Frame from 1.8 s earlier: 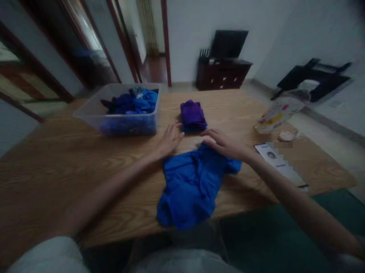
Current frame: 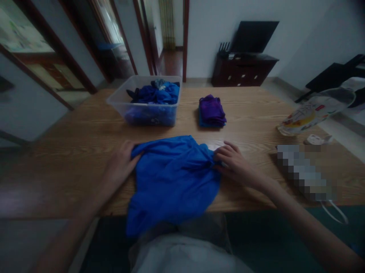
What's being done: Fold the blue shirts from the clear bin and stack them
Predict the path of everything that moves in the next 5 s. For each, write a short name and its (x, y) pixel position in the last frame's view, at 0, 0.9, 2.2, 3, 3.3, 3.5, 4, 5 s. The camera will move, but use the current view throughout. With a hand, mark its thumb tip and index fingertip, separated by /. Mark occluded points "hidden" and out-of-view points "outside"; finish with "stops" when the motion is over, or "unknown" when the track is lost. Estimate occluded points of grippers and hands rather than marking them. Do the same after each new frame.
blue shirt with logos: (174, 180) (171, 183) (169, 183) (173, 201) (169, 199) (169, 202) (179, 194) (172, 175)
left hand: (145, 153)/(145, 148) (142, 182)/(149, 170) unknown
right hand: (213, 165)/(213, 163) (183, 163)/(171, 157) (227, 214)/(217, 213) (179, 176)/(175, 173) (181, 175)/(174, 181) (178, 163)/(168, 168) (183, 161)/(173, 161) (200, 116)/(195, 113)

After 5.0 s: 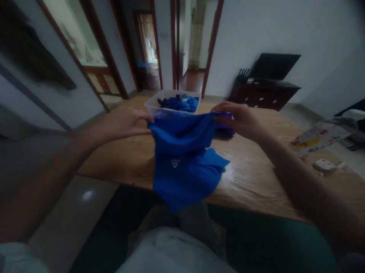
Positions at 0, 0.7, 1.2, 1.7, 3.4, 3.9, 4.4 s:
blue shirt with logos: (185, 158) (185, 158) (188, 170) (187, 169) (180, 155) stops
left hand: (155, 128)/(157, 126) (156, 119)/(155, 116) (171, 168)/(181, 149) unknown
right hand: (212, 118)/(209, 116) (215, 113)/(213, 106) (203, 139)/(198, 138) (212, 141)/(211, 137) (200, 160)/(196, 159) (185, 149)/(182, 148) (181, 176)/(182, 170)

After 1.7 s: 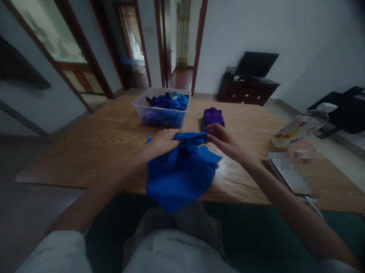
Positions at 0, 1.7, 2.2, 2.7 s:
blue shirt with logos: (181, 169) (174, 155) stops
right hand: (205, 139)/(204, 135) (194, 159)/(189, 158) (178, 148)/(175, 147) (176, 176)/(176, 170)

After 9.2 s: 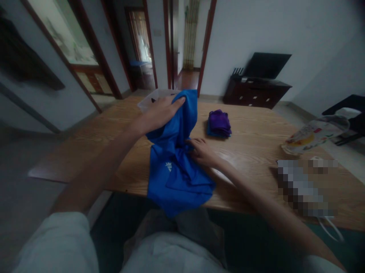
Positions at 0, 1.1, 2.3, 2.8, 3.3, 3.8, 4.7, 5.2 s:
blue shirt with logos: (177, 158) (180, 161) (178, 168) (181, 179) (179, 175) (177, 179) (180, 180) (178, 177)
right hand: (191, 153)/(184, 144) (186, 147)/(184, 147) (213, 164)/(199, 170) (192, 178)/(191, 178) unknown

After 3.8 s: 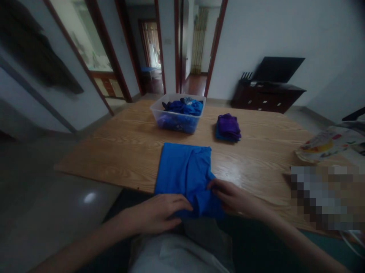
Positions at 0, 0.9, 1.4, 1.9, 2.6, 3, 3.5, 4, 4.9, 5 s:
blue shirt with logos: (186, 180) (188, 182) (187, 178) (209, 100) (197, 175) (199, 175) (197, 179) (193, 177) stops
left hand: (180, 224)/(194, 213) (179, 150)/(178, 145) (181, 145)/(180, 143) (194, 70)/(185, 66) (172, 206)/(179, 203) (185, 211)/(184, 202) (214, 160)/(221, 153) (200, 155)/(204, 152) (212, 161)/(214, 152) (212, 161)/(215, 152)
right hand: (212, 191)/(209, 192) (213, 172)/(210, 161) (198, 150)/(194, 147) unknown

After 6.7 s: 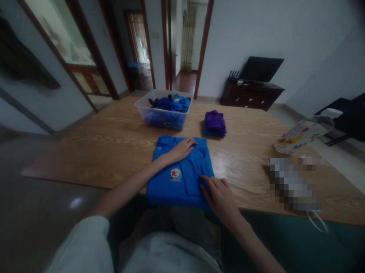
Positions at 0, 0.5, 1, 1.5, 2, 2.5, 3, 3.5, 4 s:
blue shirt with logos: (181, 173) (183, 173) (182, 185) (183, 195) (182, 191) (179, 196) (183, 166) (183, 162) (183, 162)
left hand: (193, 148)/(197, 145) (148, 207)/(148, 206) (150, 215)/(145, 229) (142, 220)/(148, 219) (145, 221)/(154, 207) (136, 217)/(140, 214) (163, 146)/(159, 150) (167, 145)/(167, 138) (170, 164)/(171, 151)
right hand: (204, 186)/(202, 178) (217, 210)/(211, 212) (215, 221)/(215, 236) (222, 229)/(228, 235) (221, 230)/(209, 215) (210, 236)/(203, 229) (202, 155)/(206, 158) (201, 151)/(202, 147) (196, 182)/(191, 164)

